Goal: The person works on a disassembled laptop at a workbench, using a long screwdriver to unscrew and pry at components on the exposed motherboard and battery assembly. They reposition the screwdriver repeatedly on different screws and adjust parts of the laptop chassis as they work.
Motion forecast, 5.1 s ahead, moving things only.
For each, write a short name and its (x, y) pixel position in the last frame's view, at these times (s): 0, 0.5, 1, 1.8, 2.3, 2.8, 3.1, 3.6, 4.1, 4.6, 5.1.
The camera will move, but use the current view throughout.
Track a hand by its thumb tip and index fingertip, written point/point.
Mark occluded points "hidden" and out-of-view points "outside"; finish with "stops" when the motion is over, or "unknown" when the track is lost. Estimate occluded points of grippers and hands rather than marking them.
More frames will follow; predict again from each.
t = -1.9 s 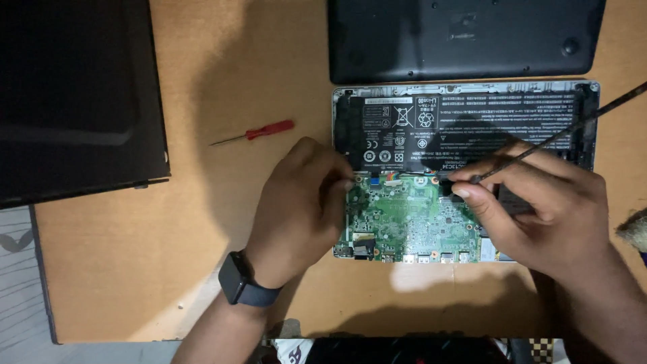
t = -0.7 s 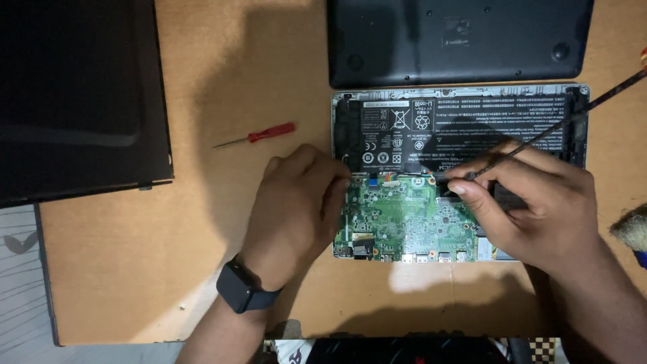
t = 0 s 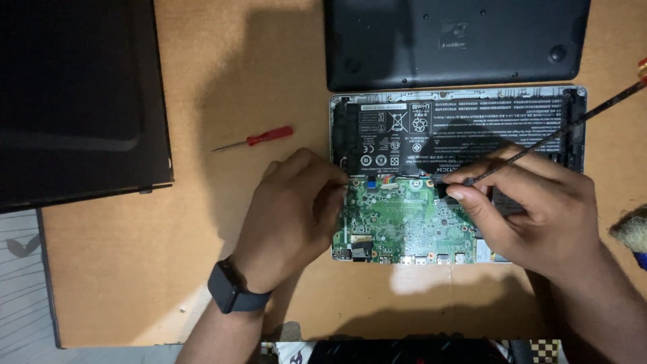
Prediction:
long red-handled screwdriver: (571, 125) (569, 120) (587, 146) (608, 207) (635, 178) (635, 173) (636, 170) (618, 181) (629, 158) (626, 200) outside
left hand: (338, 193)/(346, 186) (334, 191)/(344, 189) (305, 170)/(315, 172) (372, 203)/(381, 197) (339, 179)/(348, 167) (361, 189)/(362, 170) (389, 204)/(393, 195) (374, 188)/(387, 191) (411, 210)/(408, 193) (414, 222)/(419, 218) (373, 207)/(382, 188)
right hand: (451, 186)/(454, 188) (451, 185)/(449, 184) (458, 187)/(465, 185) (447, 200)/(448, 189) (440, 202)/(440, 192) (446, 190)/(444, 185) (450, 185)/(447, 182) (447, 185)/(448, 178) (455, 190)/(456, 184) (441, 217)/(437, 200) (591, 176)/(579, 166)

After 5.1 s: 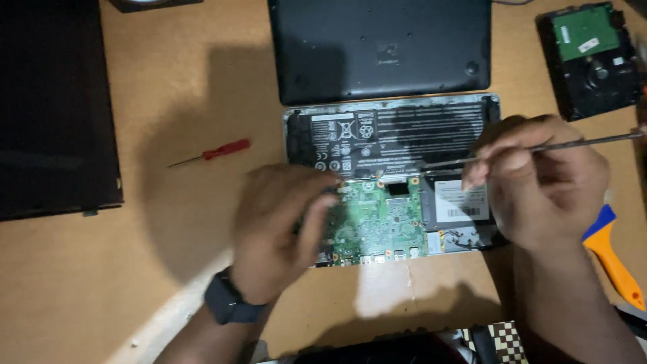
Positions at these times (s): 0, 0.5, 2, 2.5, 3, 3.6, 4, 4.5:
long red-handled screwdriver: (586, 142) outside hidden hidden (545, 250) (572, 241) (600, 213) (551, 196)
left hand: (325, 200)/(333, 184) (187, 156)/(199, 156) (185, 167)/(199, 160) (185, 170)/(195, 166) (216, 230)/(226, 222) (239, 227)/(252, 225) (228, 214)/(235, 211) (228, 224)/(241, 219)
right hand: (503, 158)/(494, 151) outside unknown

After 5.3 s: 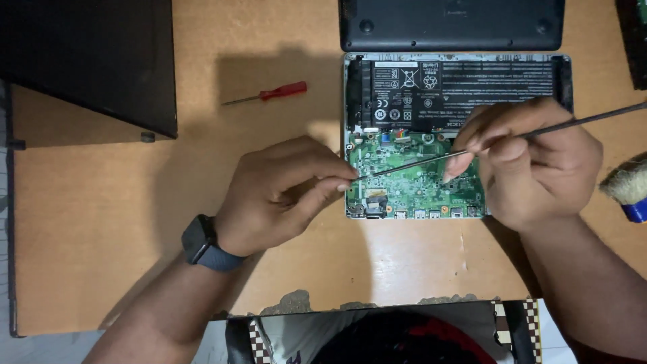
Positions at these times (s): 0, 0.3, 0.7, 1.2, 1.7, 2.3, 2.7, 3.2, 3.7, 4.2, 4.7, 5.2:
long red-handled screwdriver: (551, 128) (544, 133) (545, 134) (541, 132) (548, 136) (549, 139) (547, 135) (547, 143) (547, 176) (489, 148) (465, 127) (461, 147)
left hand: (342, 180)/(353, 175) (335, 178)/(352, 173) (340, 180)/(354, 168) (339, 178)/(354, 168) (336, 175)/(349, 157) (331, 164)/(340, 158) (328, 164)/(341, 158) (329, 166)/(342, 161) (347, 191)/(366, 176) (352, 207)/(365, 205) (348, 207)/(353, 208) (357, 215)/(356, 208)
right hand: (500, 148)/(483, 139) (508, 149)/(486, 134) (510, 150)/(492, 132) (502, 151)/(482, 131) (505, 151)/(488, 136) (505, 152)/(485, 133) (507, 146)/(484, 129) (493, 157)/(471, 141) (478, 193)/(465, 168) (394, 193)/(398, 190) (369, 196)/(375, 186) (354, 217)/(371, 201)

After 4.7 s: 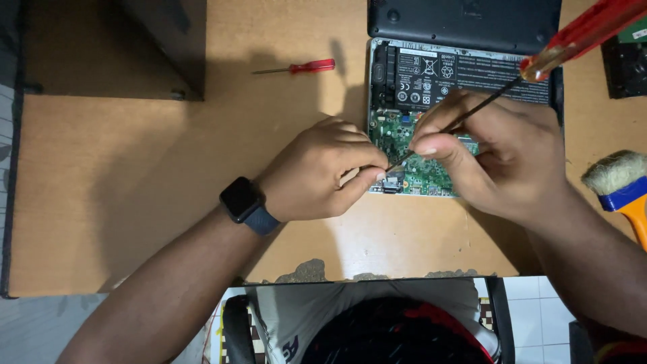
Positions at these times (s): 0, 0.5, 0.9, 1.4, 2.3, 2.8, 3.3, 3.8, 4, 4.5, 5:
long red-handled screwdriver: (516, 83) (511, 100) (500, 112) (511, 124) (505, 129) (629, 82) (609, 94) (606, 90) (610, 91) (615, 100) (619, 100)
small cluster of black screws: hidden hidden hidden hidden hidden (335, 131) (335, 131) (334, 124) (328, 112) (331, 128) hidden
left hand: (382, 170)/(384, 173) (389, 178)/(385, 174) (384, 177)/(388, 174) (390, 180)/(391, 176) (391, 177)/(388, 182) (276, 60)/(289, 60) (318, 124)/(346, 122) (326, 114)/(323, 125) (318, 108)/(318, 117) (326, 125)/(334, 129) (329, 116)/(336, 122)
right hand: (420, 146)/(418, 143) (403, 166)/(416, 155) (407, 168)/(410, 160) (401, 181)/(422, 160) (412, 168)/(417, 163) (552, 91)/(565, 82) (604, 72)/(590, 79) (587, 82)/(578, 85) (583, 83)/(579, 87) (575, 89)/(577, 88) (575, 86)/(583, 87)

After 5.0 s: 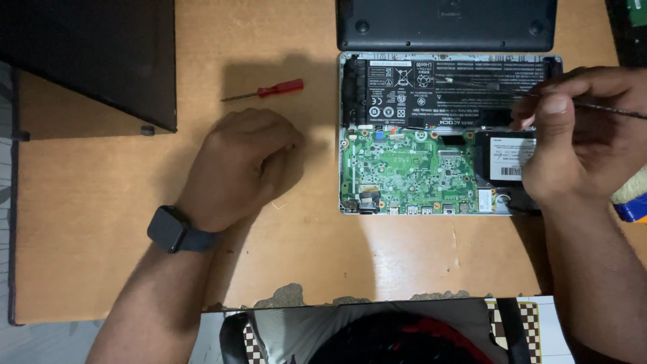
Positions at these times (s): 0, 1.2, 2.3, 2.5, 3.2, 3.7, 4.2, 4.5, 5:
long red-handled screwdriver: (607, 109) (612, 109) (558, 160) (546, 168) (522, 187) (524, 185) (530, 185) (530, 185) (533, 191)
left hand: (288, 144)/(296, 149) (277, 135)/(292, 142) (315, 154)/(326, 156) (319, 159)/(331, 159) (325, 162)/(338, 165) (322, 160)/(335, 164) (323, 162)/(335, 165) (324, 159)/(335, 164) (324, 159)/(334, 156)
right hand: (552, 95)/(567, 94) (542, 91)/(557, 89) (443, 167)/(437, 161) (434, 177)/(426, 169) (420, 185)/(410, 173) (424, 183)/(415, 170) (424, 182)/(418, 169) (428, 182)/(417, 170) (430, 179)/(420, 171)

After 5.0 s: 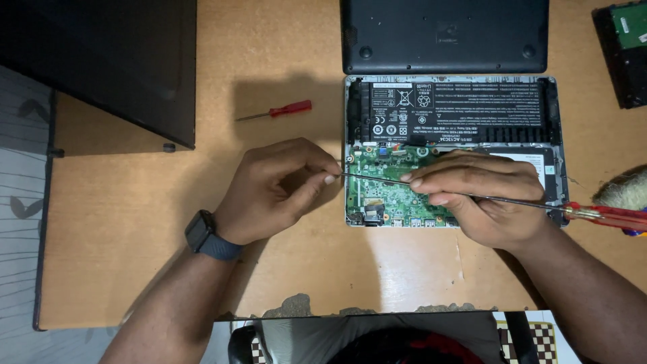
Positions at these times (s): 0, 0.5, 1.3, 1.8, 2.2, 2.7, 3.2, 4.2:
long red-handled screwdriver: (526, 203) (522, 204) (521, 203) (514, 202) (508, 201) (515, 196) (515, 194) (498, 195)
left hand: (330, 174)/(339, 170) (328, 173)/(339, 170) (331, 175)/(340, 173) (337, 179)/(344, 182) (336, 178)/(343, 178) (337, 176)/(344, 176) (337, 179)/(345, 177) (340, 186)/(347, 184)
right hand: (429, 192)/(419, 184) (424, 195)/(415, 185) (422, 197)/(410, 183) (421, 200)/(408, 191) (419, 201)/(406, 189) (421, 196)/(409, 183) (421, 197)/(411, 181) (415, 197)/(401, 182)

